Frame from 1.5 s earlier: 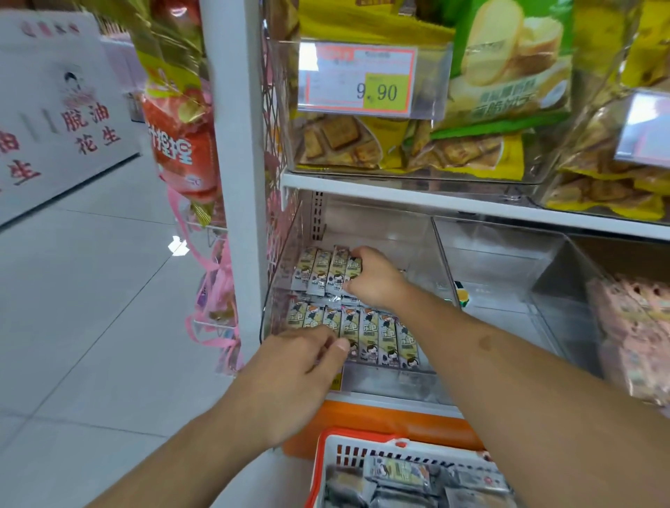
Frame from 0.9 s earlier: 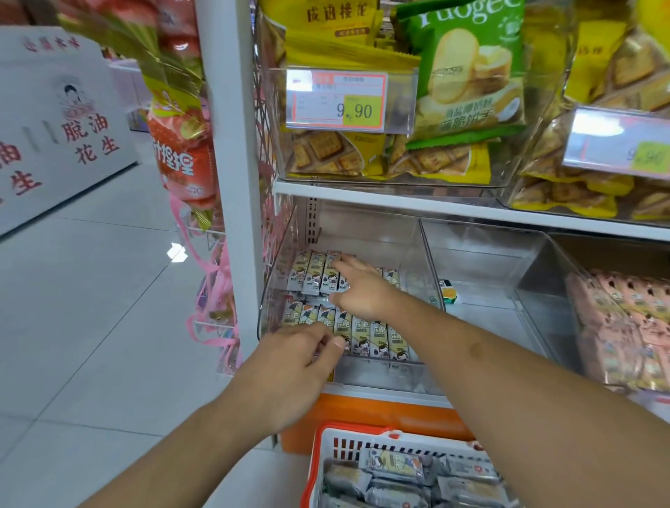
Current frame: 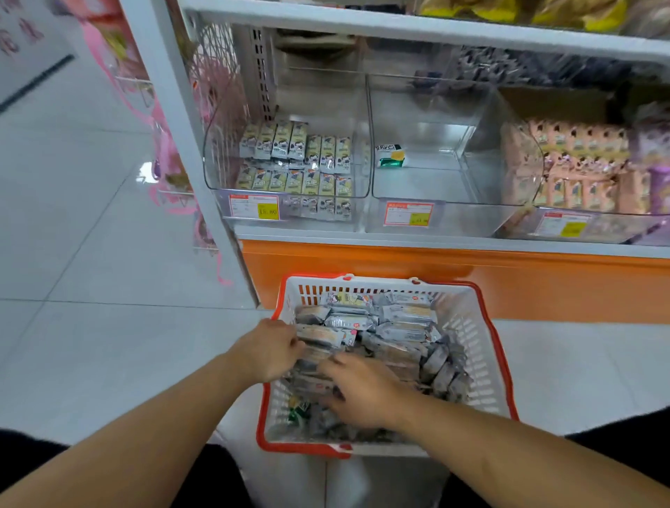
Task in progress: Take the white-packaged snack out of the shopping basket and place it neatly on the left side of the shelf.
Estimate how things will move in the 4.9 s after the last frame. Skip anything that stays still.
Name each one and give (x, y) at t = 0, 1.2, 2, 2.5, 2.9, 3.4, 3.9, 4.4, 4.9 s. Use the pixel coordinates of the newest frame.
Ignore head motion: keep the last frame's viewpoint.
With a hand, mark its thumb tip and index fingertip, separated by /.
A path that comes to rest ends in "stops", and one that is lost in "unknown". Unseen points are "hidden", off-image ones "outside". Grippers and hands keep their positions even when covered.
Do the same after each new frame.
white snack packet: hidden (343, 254) (316, 145) (315, 147) (310, 135) (313, 143) stops
white snack packet: hidden hidden hidden hidden hidden hidden (367, 373) (358, 229) (340, 223)
left hand: (299, 337)/(283, 354) (337, 231)/(339, 233) (271, 177)/(276, 188) (271, 180)/(273, 195) (280, 177)/(287, 182) (315, 348)/(304, 356) (331, 344)/(328, 359) (376, 236)/(370, 175) (350, 263)/(362, 210)
right hand: (323, 397)/(324, 371) (332, 269)/(340, 223) (298, 146)/(312, 117) (300, 146)/(310, 118) (294, 130)/(297, 118) (383, 390)/(385, 387) (381, 383)/(362, 365) (381, 253)/(364, 192) (352, 231)/(340, 174)

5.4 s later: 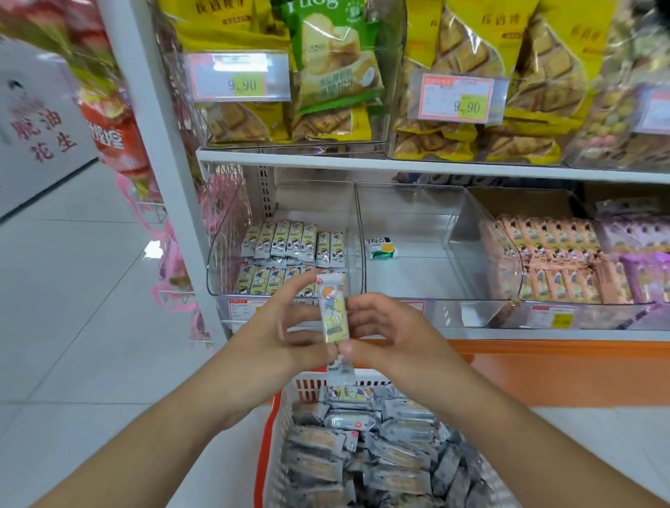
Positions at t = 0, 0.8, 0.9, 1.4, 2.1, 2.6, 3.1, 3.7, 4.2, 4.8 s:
white snack packet: (334, 319) (332, 262) (332, 247) (323, 247) stops
white snack packet: hidden hidden hidden hidden hidden hidden hidden (366, 404) (366, 341) (331, 244)
left hand: (340, 350)/(324, 268) (340, 288)/(334, 216) (338, 267)/(333, 209) (323, 255)/(327, 216) (324, 248)/(324, 219) (321, 313)/(322, 305) (311, 476)/(289, 433) (386, 434)/(382, 400) (376, 385)/(369, 295) (338, 259)/(324, 211)
right hand: (338, 347)/(340, 308) (395, 285)/(400, 258) (393, 291)/(397, 271) (387, 294)/(382, 283) (385, 297)/(382, 293) (403, 336)/(405, 313) outside/(397, 487) (394, 423)/(352, 382) (359, 334)/(363, 319) (414, 292)/(414, 274)

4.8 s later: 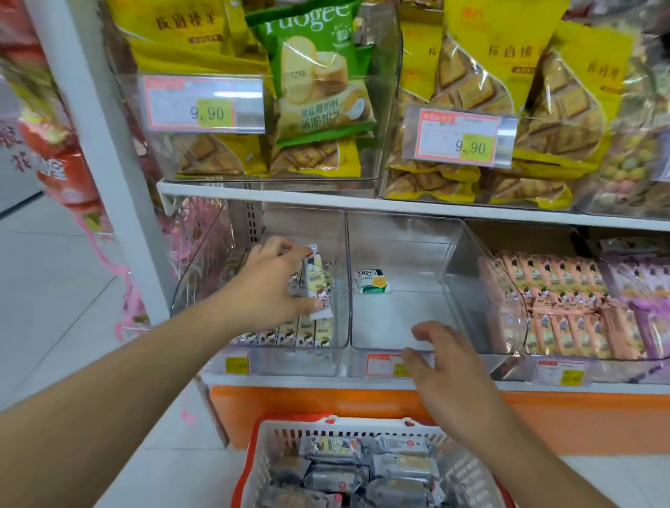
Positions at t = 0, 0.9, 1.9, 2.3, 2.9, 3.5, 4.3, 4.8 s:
white snack packet: hidden hidden hidden outside (347, 407) (294, 331) (225, 303) (216, 309)
left hand: (322, 303)/(309, 246) (327, 285)/(323, 247) outside outside (347, 454)/(336, 463) (238, 336)/(243, 334) (203, 313)/(204, 335) (261, 409)/(243, 439)
right hand: (407, 346)/(407, 322) (401, 351)/(400, 339) outside outside (352, 425)/(352, 373) (268, 355)/(290, 293) (228, 323)/(217, 293) (303, 404)/(295, 401)

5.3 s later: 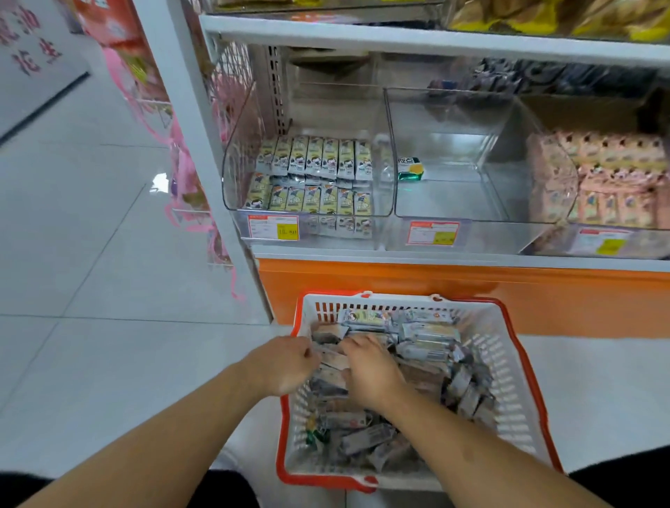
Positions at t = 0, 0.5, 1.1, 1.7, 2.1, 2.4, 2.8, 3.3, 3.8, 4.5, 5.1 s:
white snack packet: hidden (363, 302) (348, 270) (278, 188) (276, 188) stops
white snack packet: hidden hidden hidden hidden hidden hidden hidden (351, 343) (351, 292) (295, 189) (293, 193)
left hand: (324, 349)/(311, 368) (371, 322)/(361, 312) (348, 258)/(337, 282) (249, 170)/(248, 205) (254, 173)/(256, 203) (287, 212)/(288, 237) (316, 354)/(302, 372) (349, 362)/(347, 334) (367, 286)/(351, 304) (262, 192)/(263, 214) (286, 217)/(288, 226)
right hand: (346, 368)/(339, 344) (355, 281)/(363, 286) (339, 299)/(336, 233) (285, 211)/(271, 182) (268, 210)/(268, 174) (315, 206)/(312, 196) (342, 381)/(336, 351) (350, 344)/(355, 342) (344, 322)/(341, 256) (285, 206)/(293, 167) (314, 194)/(313, 185)

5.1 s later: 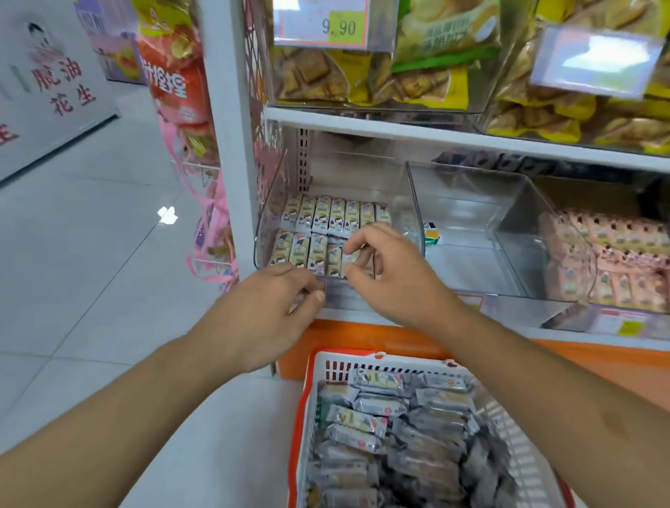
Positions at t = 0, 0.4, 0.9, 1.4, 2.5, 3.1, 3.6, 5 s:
white snack packet: hidden hidden (359, 469) (393, 357) (334, 258) stops
left hand: (322, 288)/(321, 294) (322, 444)/(319, 421) (327, 433)/(342, 408) (418, 370)/(397, 373) (318, 274)/(303, 282) (354, 335)/(338, 331) (322, 481)/(318, 463) (397, 306)/(383, 326)
right hand: (348, 265)/(347, 256) (362, 481)/(352, 447) (372, 460)/(370, 453) (418, 365)/(418, 330) (329, 277)/(331, 247) (373, 308)/(372, 302) outside/(375, 469) (369, 350)/(379, 291)

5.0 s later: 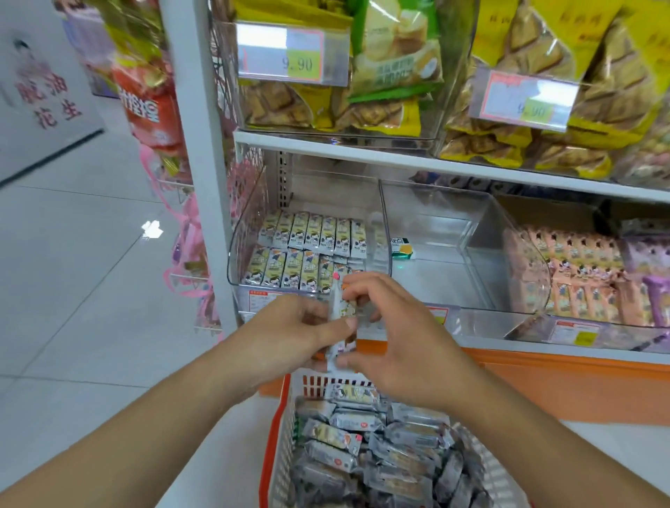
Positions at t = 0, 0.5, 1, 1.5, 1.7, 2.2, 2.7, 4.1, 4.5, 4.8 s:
white snack packet: (342, 323) (329, 272) stops
white snack packet: hidden hidden hidden hidden hidden (373, 486) (420, 391) (348, 275) (346, 276) (359, 279)
left hand: (358, 318)/(347, 337) (296, 292)/(279, 289) (298, 289)/(287, 275) (315, 458)/(299, 471) (301, 486)/(289, 485) (365, 481)/(367, 446) (435, 412)/(410, 338) (355, 293)/(347, 249) (348, 294)/(343, 248) (353, 293)/(359, 264)
right hand: (331, 360)/(342, 303) (324, 290)/(328, 256) (314, 278)/(322, 254) outside/(391, 502) outside (383, 471)/(374, 468) (403, 319)/(424, 359) (434, 307)/(431, 300) (432, 310)/(429, 301) (453, 329)/(448, 304)

